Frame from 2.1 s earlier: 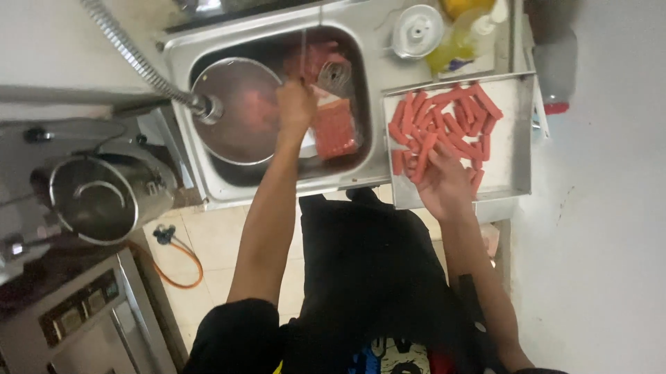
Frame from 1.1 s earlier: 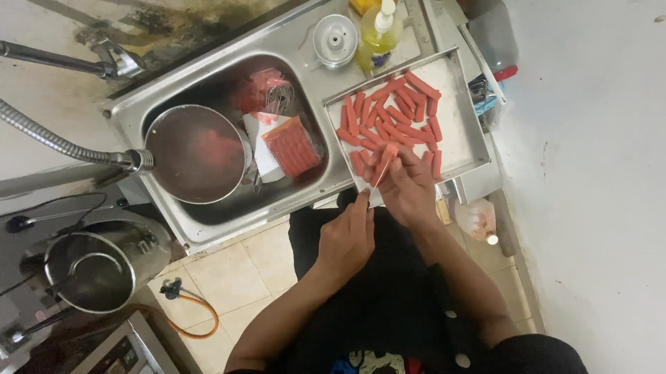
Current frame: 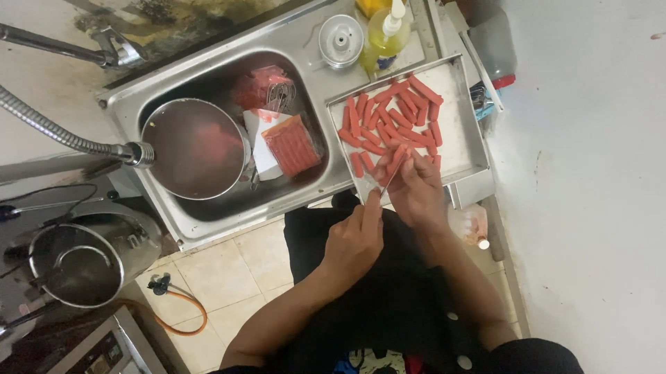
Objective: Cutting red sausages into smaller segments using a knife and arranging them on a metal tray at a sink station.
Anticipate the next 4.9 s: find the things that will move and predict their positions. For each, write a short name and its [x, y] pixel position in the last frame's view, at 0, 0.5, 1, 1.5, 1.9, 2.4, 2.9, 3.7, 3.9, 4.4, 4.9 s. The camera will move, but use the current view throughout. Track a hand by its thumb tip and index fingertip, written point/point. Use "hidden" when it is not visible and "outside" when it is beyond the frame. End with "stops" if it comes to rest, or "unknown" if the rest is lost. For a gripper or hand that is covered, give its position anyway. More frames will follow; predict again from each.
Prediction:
black-handled knife: [384, 189] [384, 186] [384, 183] [380, 185] [375, 192] [377, 194] [383, 187] [381, 187] [377, 194] [369, 197] [339, 196]
left hand: [377, 209]/[378, 187] [376, 205]/[378, 184] [376, 208]/[376, 181] [374, 211]/[372, 189] [373, 210]/[362, 198] [373, 209]/[364, 210] [373, 207]/[366, 205] [374, 207]/[369, 211] [373, 205]/[363, 199] [368, 205]/[361, 205] [338, 210]/[340, 221]
right hand: [408, 160]/[391, 142] [410, 157]/[391, 144] [415, 157]/[374, 150] [402, 155]/[368, 154] [406, 146]/[378, 168] [404, 150]/[373, 153] [404, 148]/[376, 158] [408, 157]/[374, 159] [412, 155]/[373, 153] [406, 145]/[368, 140] [414, 139]/[389, 139]

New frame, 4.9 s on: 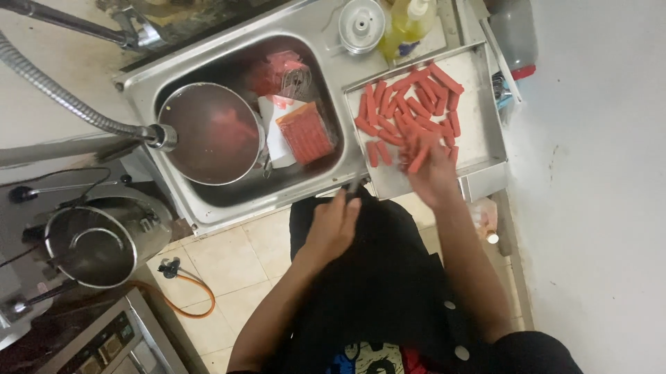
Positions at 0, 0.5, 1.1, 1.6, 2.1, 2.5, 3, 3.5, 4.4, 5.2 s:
black-handled knife: [354, 185] [269, 195] [186, 240] [153, 185] [198, 168] [194, 170] [195, 166] [202, 159] [181, 129] [215, 111]
red sausage: hidden hidden hidden [228, 129] [203, 145] [188, 147] [194, 145] [205, 144] [209, 156] [255, 150]
left hand: [353, 199]/[354, 210] [269, 218]/[278, 234] [193, 256]/[202, 267] [157, 212]/[170, 212] [196, 195]/[192, 177] [193, 195]/[190, 179] [194, 192]/[190, 176] [198, 185]/[198, 171] [207, 168]/[203, 163] [230, 152]/[229, 159]
right hand: [433, 129]/[406, 128] [356, 116]/[362, 95] [240, 128]/[245, 116] [223, 132]/[229, 128] [202, 148]/[206, 148] [186, 149]/[189, 155] [192, 147]/[196, 149] [202, 143]/[205, 145] [211, 154]/[209, 157] [265, 138]/[251, 124]

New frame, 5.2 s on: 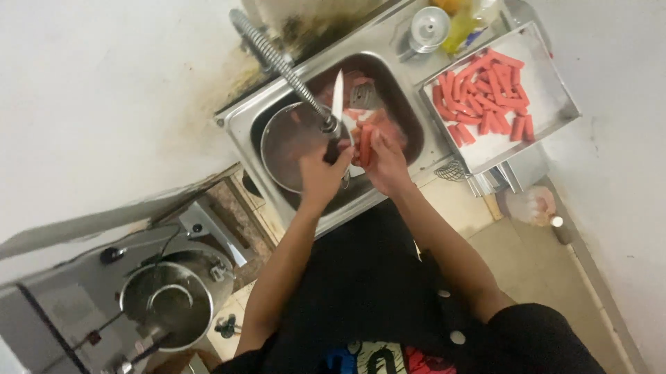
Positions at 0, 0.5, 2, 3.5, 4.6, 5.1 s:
black-handled knife: [336, 112] [356, 124] [302, 145] [490, 137] [471, 162] [465, 164]
red sausage: [365, 145] [362, 156] [417, 138] [493, 118] [480, 133] [473, 133]
left hand: [352, 146]/[349, 154] [354, 148]/[346, 168] [314, 166]/[308, 168] [484, 165]/[484, 140] [474, 173]/[459, 178] [467, 174]/[455, 184]
right hand: [377, 130]/[358, 124] [368, 154]/[355, 149] [429, 124]/[411, 118] [517, 107]/[485, 108] [502, 118]/[469, 131] [494, 122]/[465, 136]

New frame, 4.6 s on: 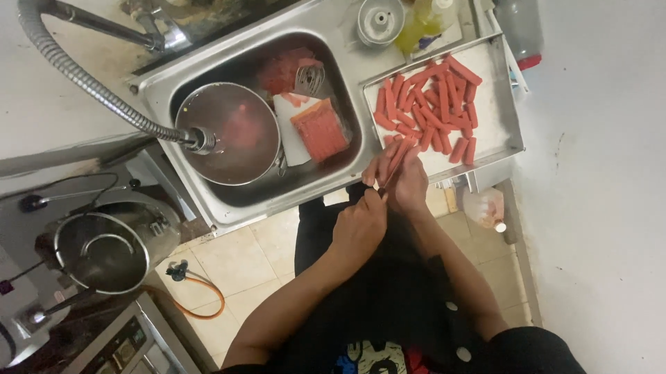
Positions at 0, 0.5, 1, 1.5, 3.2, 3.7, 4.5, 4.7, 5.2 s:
black-handled knife: [387, 185] [384, 184] [386, 183] [384, 180] [152, 248] [167, 206] [226, 176] [223, 175] [224, 156]
left hand: [385, 199]/[373, 199] [381, 196]/[370, 202] [385, 193]/[377, 199] [386, 185]/[383, 191] [162, 262]/[184, 278] [171, 222]/[184, 242] [225, 199]/[220, 182] [223, 199]/[218, 181] [222, 190]/[218, 174]
right hand: [423, 148]/[388, 155] [415, 150]/[385, 158] [416, 150]/[387, 158] [413, 143]/[386, 154] [245, 135]/[249, 110] [230, 138]/[241, 135] [232, 154]/[238, 147] [229, 154]/[237, 148] [229, 151]/[228, 149]

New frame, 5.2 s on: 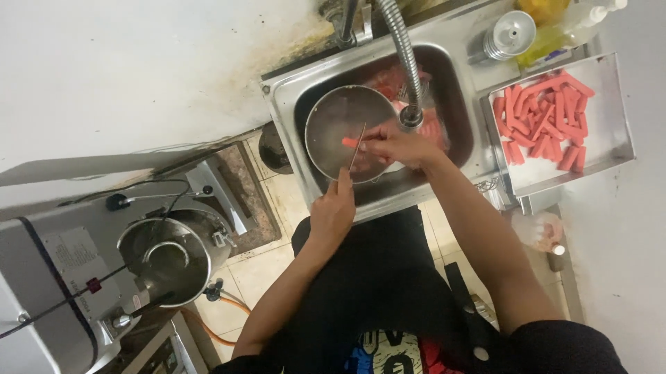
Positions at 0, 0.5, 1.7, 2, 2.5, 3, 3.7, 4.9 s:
black-handled knife: [355, 154] [354, 149] [351, 137] [338, 141] [402, 151] [519, 161] [574, 131] [399, 95]
red sausage: [359, 144] [357, 146] [379, 162] [441, 144] [447, 170] [506, 172] [547, 164] [533, 135]
left hand: [349, 187]/[345, 171] [350, 182]/[346, 164] [369, 167]/[363, 167] [360, 168]/[354, 168] [409, 174]/[396, 179] [540, 172]/[522, 182] [546, 166]/[542, 163] [405, 108]/[400, 110]
right hand: [366, 148]/[358, 147] [360, 148]/[355, 152] [383, 142]/[377, 153] [463, 137]/[444, 135] [460, 155]/[441, 161] [524, 164]/[492, 149] [535, 165]/[527, 167] [532, 126]/[531, 122]

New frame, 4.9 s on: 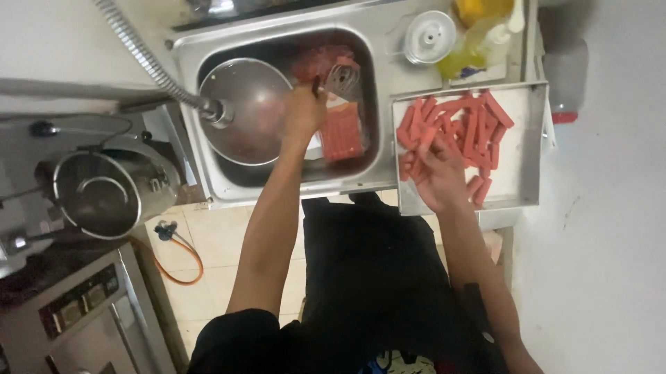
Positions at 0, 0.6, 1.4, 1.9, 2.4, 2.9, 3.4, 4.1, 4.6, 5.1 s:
black-handled knife: [316, 77] [413, 167] [432, 184] [433, 181] [432, 179] [420, 180] [417, 174] [372, 185] [350, 172] [358, 169]
red sausage: [423, 152] [426, 153] [439, 166] [443, 166] [442, 168] [433, 166] [429, 161] [446, 172] [510, 151] [505, 171]
left hand: [319, 93]/[318, 94] [403, 199]/[407, 172] [410, 213]/[425, 190] [409, 211]/[426, 186] [413, 208]/[427, 182] [408, 208]/[412, 183] [402, 205]/[409, 179] [368, 208]/[367, 186] [350, 192]/[345, 173] [357, 190]/[354, 172]
right hand: [422, 143]/[424, 138] [441, 146]/[423, 126] [461, 164]/[438, 144] [466, 163]/[441, 154] [471, 169]/[446, 145] [440, 168]/[410, 158] [444, 165]/[412, 157] [440, 179]/[435, 183] [498, 152]/[517, 151] [431, 143]/[451, 140]

